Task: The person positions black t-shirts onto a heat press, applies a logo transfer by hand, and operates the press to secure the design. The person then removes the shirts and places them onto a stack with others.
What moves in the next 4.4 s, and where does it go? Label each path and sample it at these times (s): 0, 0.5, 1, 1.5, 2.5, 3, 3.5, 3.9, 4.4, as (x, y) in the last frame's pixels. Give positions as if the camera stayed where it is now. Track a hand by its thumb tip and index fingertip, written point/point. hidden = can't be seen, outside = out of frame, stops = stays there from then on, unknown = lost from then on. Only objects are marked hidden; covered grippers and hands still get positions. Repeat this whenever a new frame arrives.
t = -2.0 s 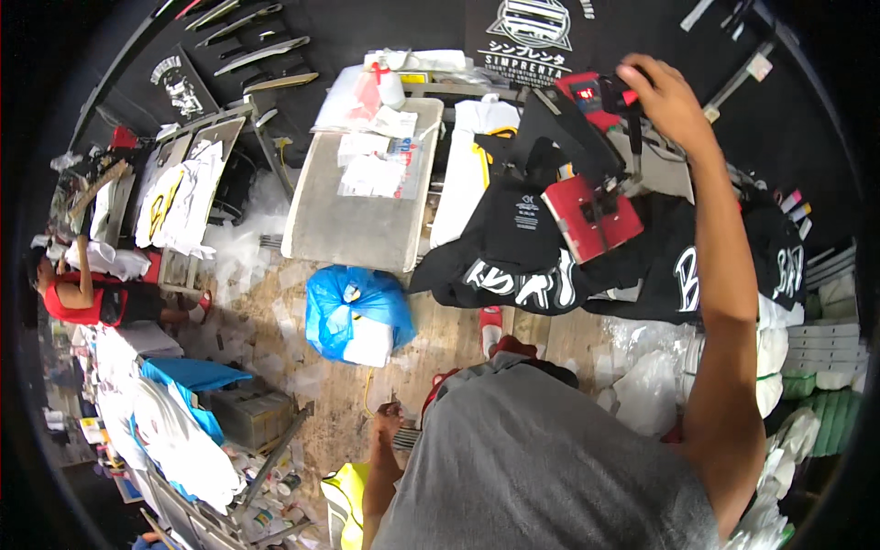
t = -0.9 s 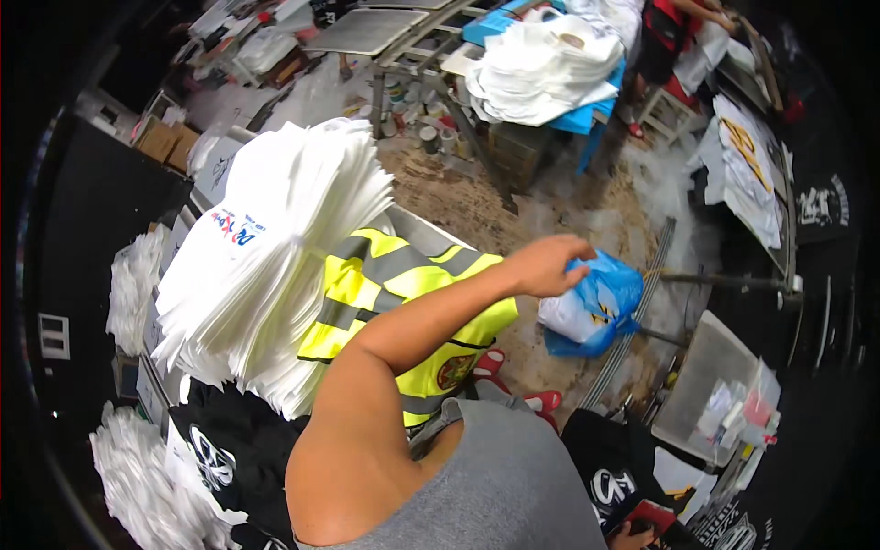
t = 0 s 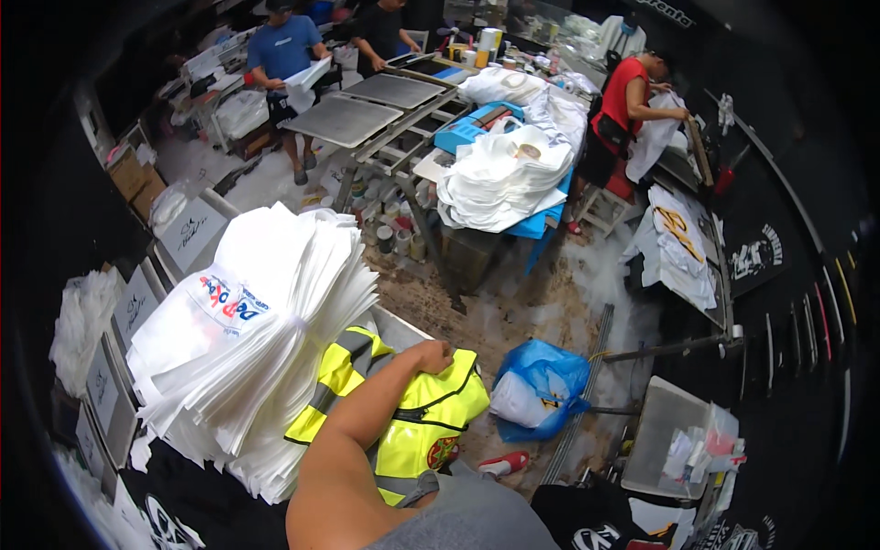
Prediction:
red and black heat press: (649, 544) (649, 548) outside outside outside outside stops

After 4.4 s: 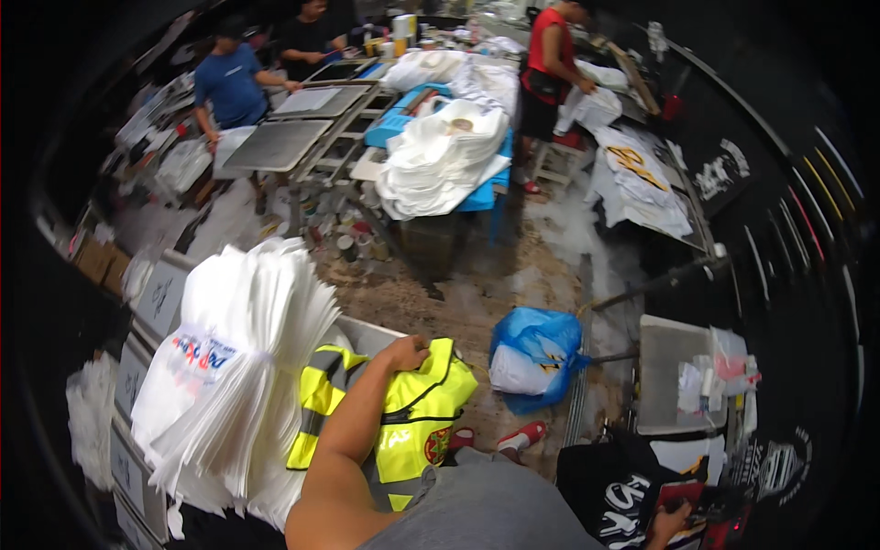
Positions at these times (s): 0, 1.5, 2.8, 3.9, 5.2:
black t-shirt with white BAD print: (612, 495) (612, 495) (612, 495) (653, 506) (621, 541)
red and black heat press: (698, 500) (700, 500) hidden (767, 501) (739, 494)
left hand: (428, 351)/(424, 343) (427, 352)/(422, 345) (419, 352)/(414, 344) (689, 473)/(674, 476) (599, 515)/(600, 509)
right hand: (662, 507)/(686, 495) (659, 506)/(682, 497) (703, 507)/(715, 498) (758, 539)/(767, 537) (658, 541)/(671, 533)

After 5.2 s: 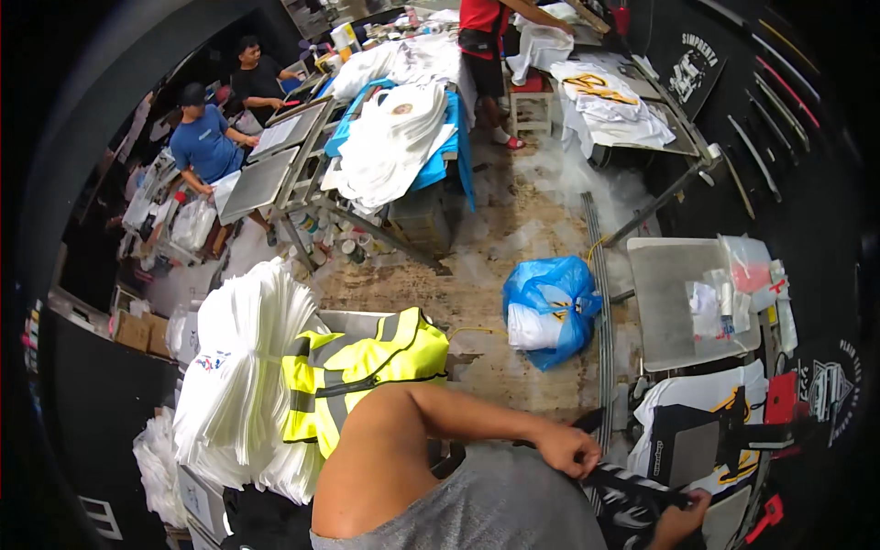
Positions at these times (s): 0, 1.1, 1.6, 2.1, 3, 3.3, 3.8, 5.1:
black t-shirt with white BAD print: (626, 502) (631, 527) (704, 465) (715, 549) (512, 456) (490, 438) (491, 415) outside
left hand: (584, 472)/(586, 465) (644, 127)/(637, 123) outside (665, 232)/(632, 198) (517, 357)/(506, 342) (507, 363)/(496, 336) (473, 305)/(482, 291) (592, 451)/(598, 448)
right hand: (678, 500)/(691, 490) (803, 397)/(806, 386) unknown

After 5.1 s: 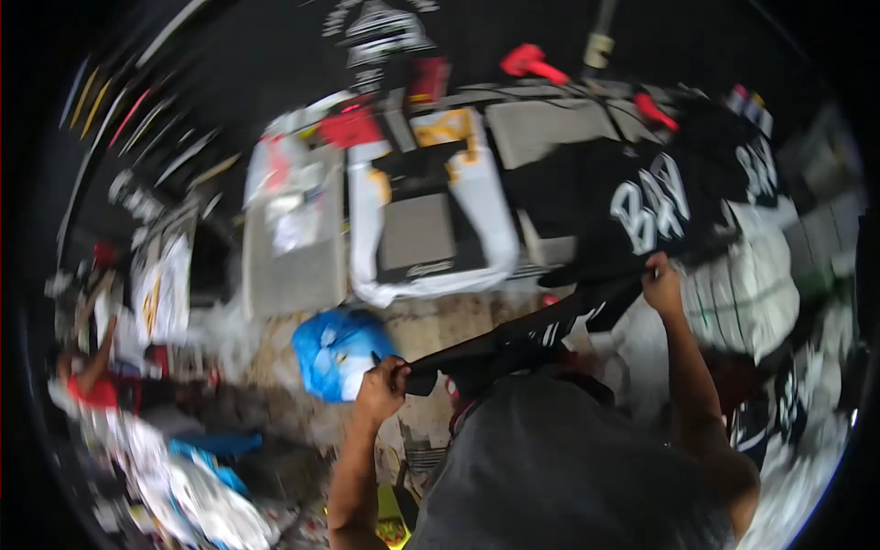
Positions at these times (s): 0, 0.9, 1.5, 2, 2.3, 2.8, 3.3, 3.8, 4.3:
black t-shirt with white BAD print: (529, 337) (665, 156) (632, 174) (563, 200) stops
left hand: (406, 368)/(403, 361) (556, 133)/(550, 124) (537, 232)/(530, 216) (521, 390)/(514, 391) (508, 415)/(508, 415) outside unknown
right hand: (650, 268)/(652, 261) (707, 134)/(713, 131) (677, 162)/(678, 156) (547, 163)/(528, 149) (515, 120)/(511, 119) (436, 321)/(432, 331) (487, 325)/(483, 328) (520, 304)/(518, 302) (536, 347)/(537, 343)

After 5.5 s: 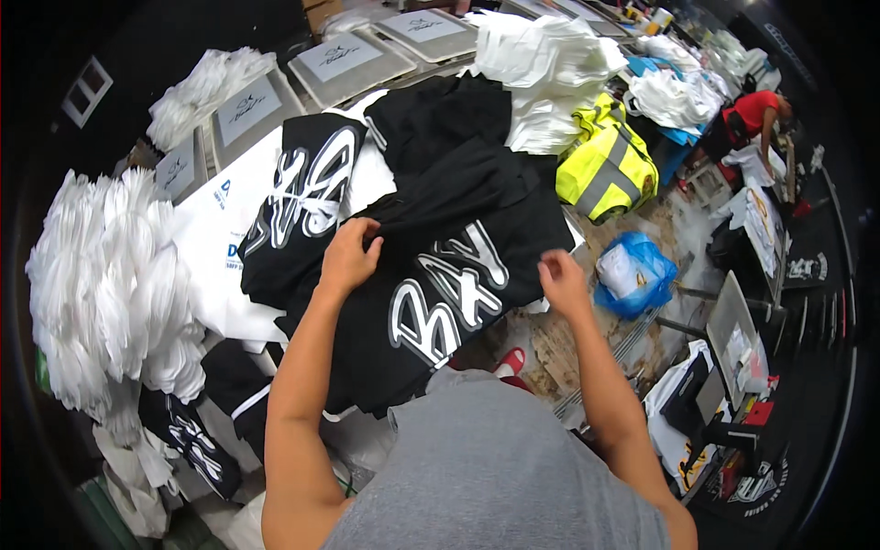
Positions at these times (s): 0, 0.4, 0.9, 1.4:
black t-shirt with white BAD print: (440, 282) (423, 292) (424, 282) (430, 290)
left hand: (379, 238)/(375, 226) (331, 289)/(322, 270) (362, 266)/(353, 241) (354, 264)/(351, 242)
right hand: (543, 265)/(546, 258) (491, 199)/(489, 173) (488, 164)/(487, 158) (521, 280)/(515, 276)

